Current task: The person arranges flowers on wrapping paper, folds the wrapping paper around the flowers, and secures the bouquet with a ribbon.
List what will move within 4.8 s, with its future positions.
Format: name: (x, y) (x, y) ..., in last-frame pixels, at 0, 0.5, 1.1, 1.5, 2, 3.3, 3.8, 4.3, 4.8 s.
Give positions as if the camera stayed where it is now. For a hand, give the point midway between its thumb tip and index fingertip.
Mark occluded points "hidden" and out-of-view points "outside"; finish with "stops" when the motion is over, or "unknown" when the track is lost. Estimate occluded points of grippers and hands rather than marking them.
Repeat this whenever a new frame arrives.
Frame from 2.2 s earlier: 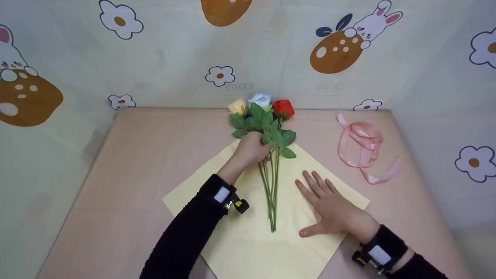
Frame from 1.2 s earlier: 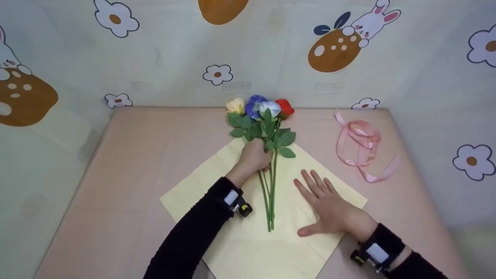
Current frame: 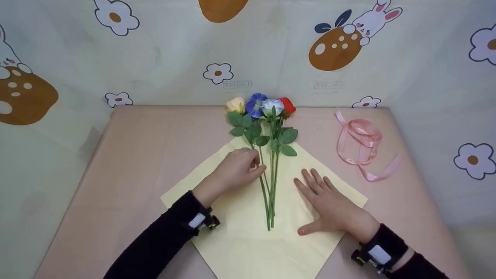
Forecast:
yellow and green wrapping paper: (263, 205) (263, 205) (263, 205) (263, 204) (264, 203) (263, 191) stops
left hand: (258, 170) (239, 220) (223, 237) (222, 236) (218, 228) (224, 206) (250, 215) (255, 219) (263, 217)
right hand: (293, 207) (295, 231) (302, 246) (303, 243) (302, 230) (304, 222) (287, 224) (281, 221) (274, 217)

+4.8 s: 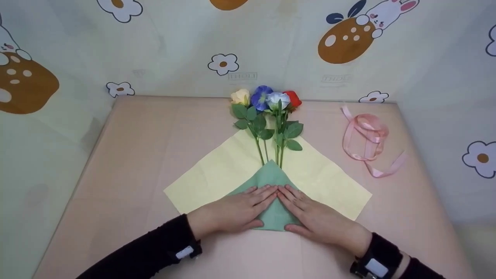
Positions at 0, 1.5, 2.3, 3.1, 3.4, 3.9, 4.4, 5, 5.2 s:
left hand: (267, 211) (209, 206) (212, 201) (264, 210) (261, 211) (233, 211) (213, 208) stops
right hand: (278, 212) (324, 215) (323, 215) (271, 209) (278, 213) (302, 216) (314, 217) stops

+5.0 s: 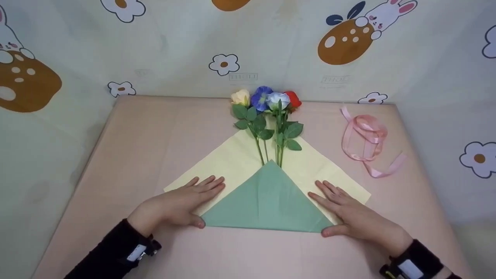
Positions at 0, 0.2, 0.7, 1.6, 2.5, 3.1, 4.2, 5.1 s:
yellow and green wrapping paper: (268, 185) (268, 186) (268, 186) (268, 185) (268, 186) (268, 186) (272, 184) (279, 184)
left hand: (211, 207) (211, 207) (215, 206) (177, 192) (174, 195) (178, 196) (205, 169) (246, 196)
right hand: (313, 216) (313, 216) (292, 206) (261, 218) (263, 224) (263, 223) (265, 224) (264, 228)

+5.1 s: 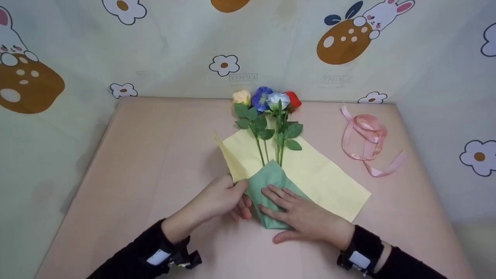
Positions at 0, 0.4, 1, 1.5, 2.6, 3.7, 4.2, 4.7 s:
yellow and green wrapping paper: (279, 183) (280, 182) (283, 181) (286, 180) (288, 181) stops
left hand: (246, 195) (250, 188) (272, 183) (274, 196) (281, 201) (259, 174) (247, 156) (263, 182)
right hand: (265, 227) (266, 222) (275, 214) (285, 213) (291, 210) (287, 214) (288, 212) (287, 206)

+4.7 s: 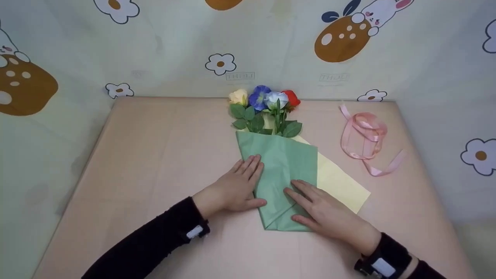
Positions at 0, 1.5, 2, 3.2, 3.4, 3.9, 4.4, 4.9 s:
left hand: (261, 183) (244, 151) (257, 171) (246, 163) unknown
right hand: (285, 207) (267, 241) (267, 241) (269, 247) stops

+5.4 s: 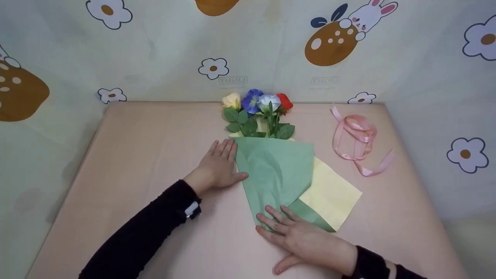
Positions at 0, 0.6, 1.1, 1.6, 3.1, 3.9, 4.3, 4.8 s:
left hand: (240, 163) (253, 187) (255, 196) (261, 200) (266, 203) (277, 203) (278, 206) unknown
right hand: (263, 252) (264, 250) (285, 198) (299, 191) (339, 189) (316, 193) (289, 238) (317, 243)

